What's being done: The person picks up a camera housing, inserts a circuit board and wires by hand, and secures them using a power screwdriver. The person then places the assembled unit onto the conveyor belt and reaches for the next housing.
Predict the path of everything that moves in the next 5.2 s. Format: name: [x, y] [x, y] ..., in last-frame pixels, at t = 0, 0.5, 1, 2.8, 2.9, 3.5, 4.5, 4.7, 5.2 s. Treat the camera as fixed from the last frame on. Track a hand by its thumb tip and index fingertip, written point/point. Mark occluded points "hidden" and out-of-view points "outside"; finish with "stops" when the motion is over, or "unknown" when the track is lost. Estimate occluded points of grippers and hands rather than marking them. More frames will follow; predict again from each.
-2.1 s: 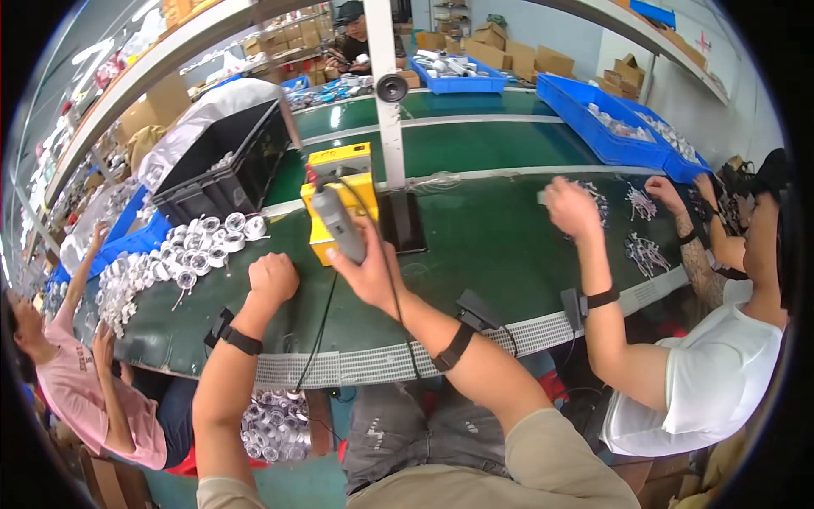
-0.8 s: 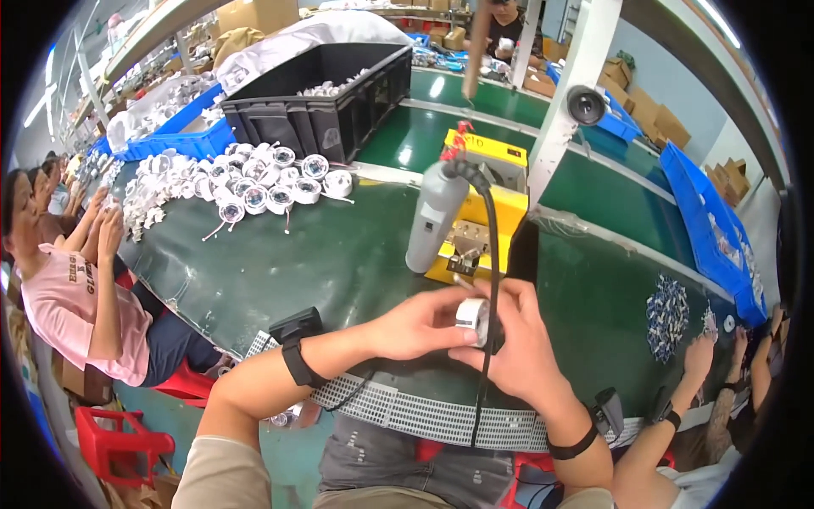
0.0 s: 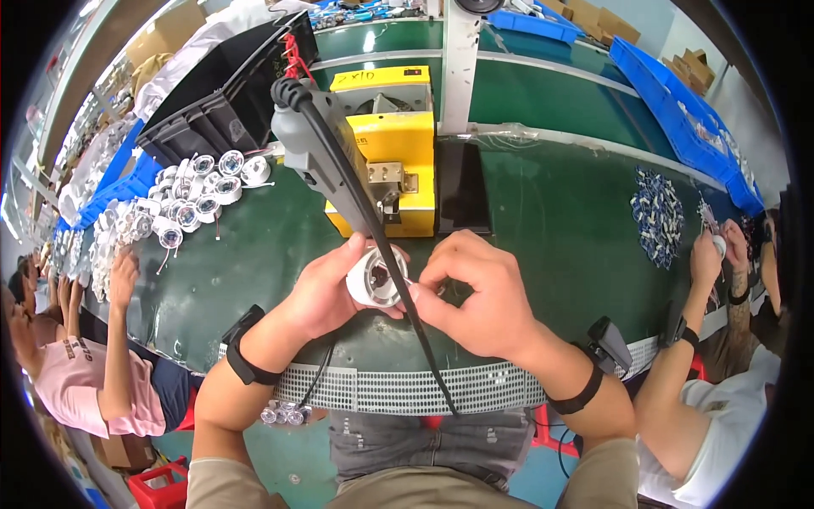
gray power screwdriver: [320, 153] [320, 153] [320, 153] [417, 128] [421, 116] [401, 82] [385, 166] [380, 171] [421, 186]
white round camera housing: [378, 277] [386, 289] [378, 279] [367, 278] [370, 275] [366, 270] [363, 272] [364, 273] [297, 257]
left hand: [346, 222]/[403, 254] [380, 247]/[413, 255] [371, 258]/[405, 231] [403, 259]/[415, 249] [405, 259]/[417, 250] [405, 254]/[414, 246] [402, 250]/[415, 246] [403, 251]/[416, 246] [324, 235]/[338, 226]
right hand: [419, 296]/[431, 288] [408, 298]/[419, 290] [436, 278]/[437, 265] [366, 180]/[393, 97] [394, 152]/[417, 78] [414, 93]/[411, 75] [411, 172]/[406, 141] [411, 172]/[404, 146] [447, 205]/[432, 154]

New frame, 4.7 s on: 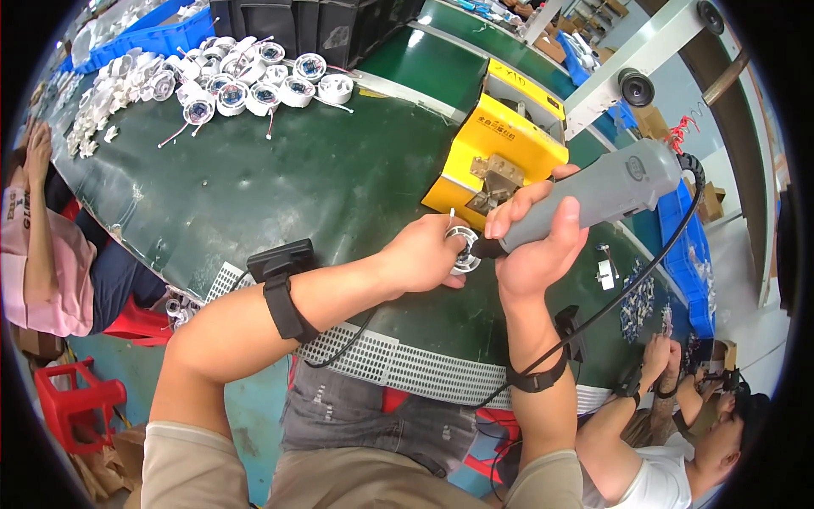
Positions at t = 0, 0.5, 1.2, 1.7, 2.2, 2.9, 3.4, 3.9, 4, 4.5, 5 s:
gray power screwdriver: [593, 195] [622, 227] [540, 147] stops
white round camera housing: [462, 249] [401, 202] [284, 120] stops
white round camera housing: [605, 274] [605, 274] [596, 260] [490, 266] [482, 251] [481, 248] [484, 252] [501, 255] [499, 251] [496, 254] [467, 261]
left hand: [468, 239]/[469, 238] [398, 190]/[405, 185] [429, 268]/[429, 256] [472, 296]/[513, 227] [473, 291]/[507, 211] [468, 201]/[493, 211] [461, 205]/[485, 211] [471, 222]/[496, 213] [475, 230]/[495, 213] [485, 243]/[506, 200] [476, 259]/[482, 245]
right hand: [574, 197]/[552, 165] [598, 238]/[573, 186] [579, 259]/[597, 246] [468, 268]/[487, 237] [507, 282]/[503, 256] [498, 278]/[495, 279] [507, 258]/[520, 247] [521, 264]/[519, 245] [515, 260]/[515, 235] [491, 257]/[513, 233] [513, 206]/[529, 184]

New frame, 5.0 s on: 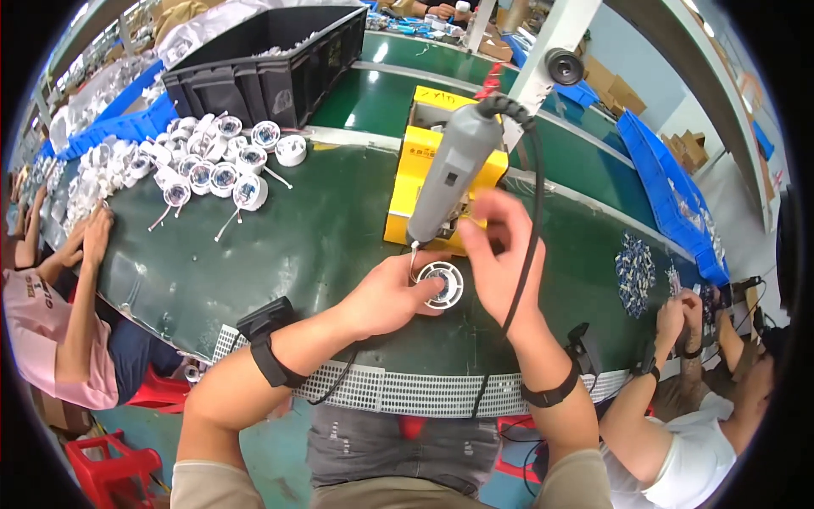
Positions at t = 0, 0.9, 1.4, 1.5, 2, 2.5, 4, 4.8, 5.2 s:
gray power screwdriver: [453, 169] [533, 142] [530, 137] [530, 136] [521, 204] [516, 201] [456, 181] stops
white round camera housing: [439, 285] [431, 276] [431, 276] [430, 275] [426, 272] [425, 271] [277, 162] stops
white round camera housing: hidden hidden hidden hidden hidden hidden [610, 258] [521, 300] [490, 302]
left hand: [446, 281]/[453, 267] [430, 272]/[430, 262] [432, 272]/[431, 263] [431, 270]/[431, 262] [430, 265]/[435, 259] [428, 262]/[435, 260] [368, 214]/[373, 186] [443, 313]/[452, 245] [410, 295]/[405, 228]
right hand: [465, 225]/[479, 199] [520, 135]/[517, 111] [511, 134]/[510, 116] [503, 136]/[505, 116] [495, 207]/[491, 172] [484, 209]/[483, 178] [487, 186]/[508, 164] [460, 247]/[443, 242] [468, 268]/[452, 253]

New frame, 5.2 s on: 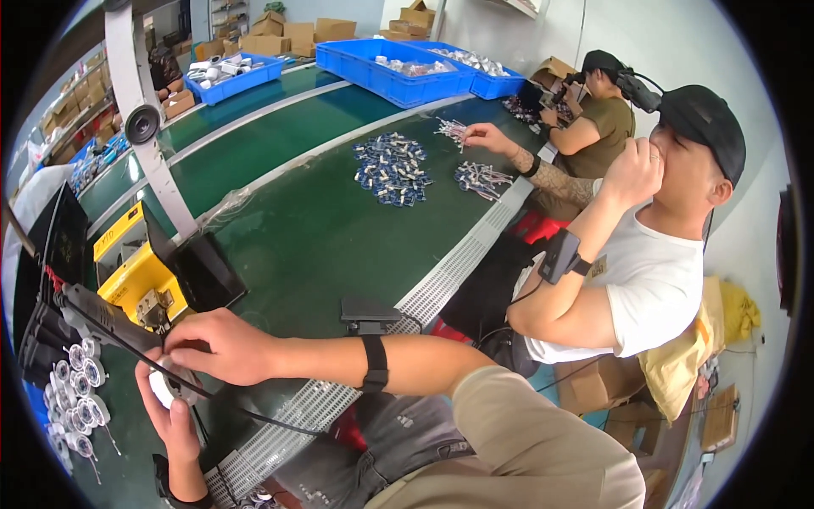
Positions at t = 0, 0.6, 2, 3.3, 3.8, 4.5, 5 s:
gray power screwdriver: [117, 326] [117, 326] [117, 326] [117, 326] [160, 312] [134, 235] [116, 237]
white round camera housing: [169, 383] [180, 373] [188, 373] [189, 375] [193, 375] [177, 377] [173, 374]
left hand: [176, 402]/[155, 352] [216, 387]/[185, 344] [195, 384]/[181, 323] [211, 364]/[188, 318] [211, 358]/[209, 336] [201, 361]/[203, 346] [198, 359]/[203, 346]
right hand: [174, 357]/[171, 350] [208, 329]/[207, 334] [236, 341]/[234, 330] [232, 347]/[221, 318] [196, 298]/[190, 262] [113, 219]/[113, 214] [103, 245]/[111, 238]

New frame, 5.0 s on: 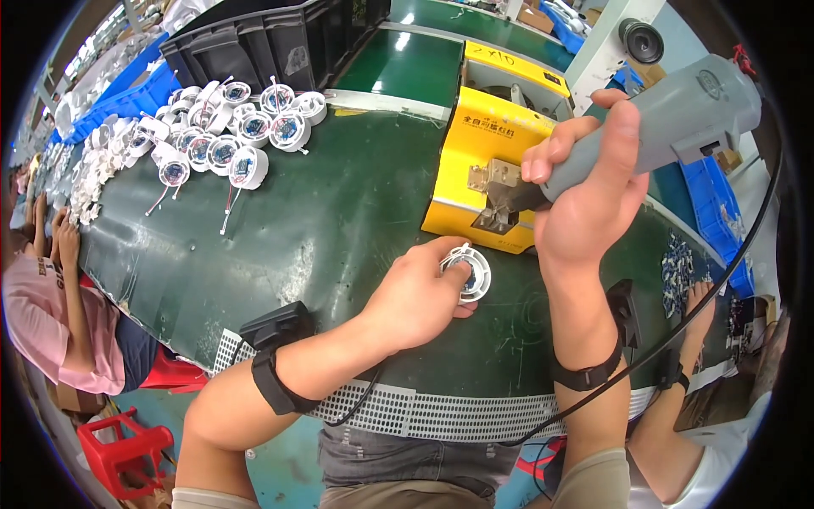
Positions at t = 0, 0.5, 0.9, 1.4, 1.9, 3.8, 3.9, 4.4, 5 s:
gray power screwdriver: [649, 131] [653, 192] [626, 206] [615, 206] [665, 251] [510, 172] [541, 165] [493, 119] [475, 159]
white round camera housing: [466, 274] [457, 267] [460, 266] [457, 268] [397, 216] [268, 145] stops
left hand: [465, 267]/[468, 253] [460, 256]/[466, 246] [463, 255]/[470, 247] [458, 254]/[466, 246] [393, 217]/[398, 199] [385, 181]/[382, 177] [397, 177]/[392, 172] [388, 191]/[380, 177] [385, 205]/[380, 194]
right hand: [627, 108]/[586, 93] [617, 179]/[571, 138] [587, 197]/[549, 151] [561, 208]/[532, 165] [609, 251]/[575, 192] [468, 213]/[487, 175] [492, 196]/[517, 157] [464, 166]/[487, 133] [436, 204]/[471, 158]

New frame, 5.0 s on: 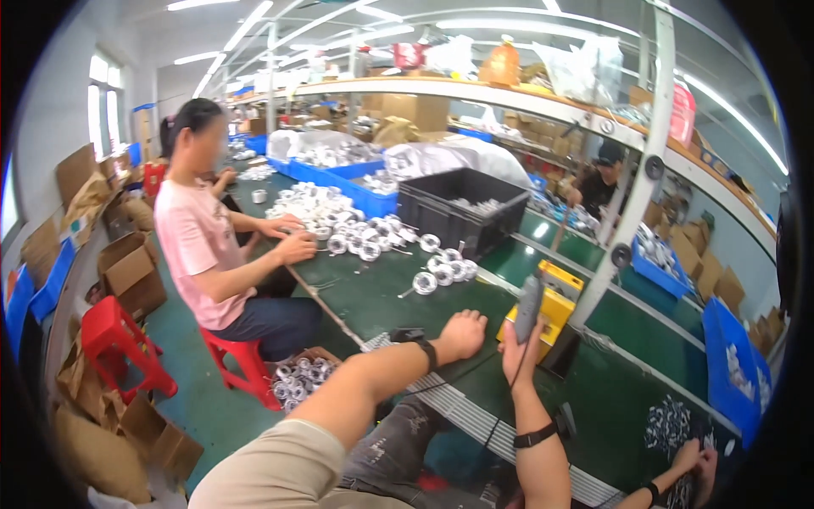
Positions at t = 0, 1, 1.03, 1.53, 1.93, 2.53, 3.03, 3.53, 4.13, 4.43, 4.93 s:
black smartphone: [561, 351] [561, 351] [561, 351] [561, 351] [561, 351] [565, 344] [569, 343] [570, 344] [583, 350] stops
left hand: [480, 331]/[479, 325] [489, 362]/[495, 348] [489, 362]/[495, 349] [490, 365]/[493, 360] [489, 366]/[493, 360] [484, 335]/[491, 317] [492, 330]/[498, 320] [488, 326]/[491, 319] [493, 332]/[497, 322] stops
right hand: [505, 323]/[528, 310] [580, 328]/[587, 326] [584, 331]/[593, 330] [581, 354]/[589, 351] [579, 349]/[588, 351] [578, 347]/[585, 349] [574, 342]/[580, 346] [568, 342]/[575, 347] [587, 359]/[594, 358] stops

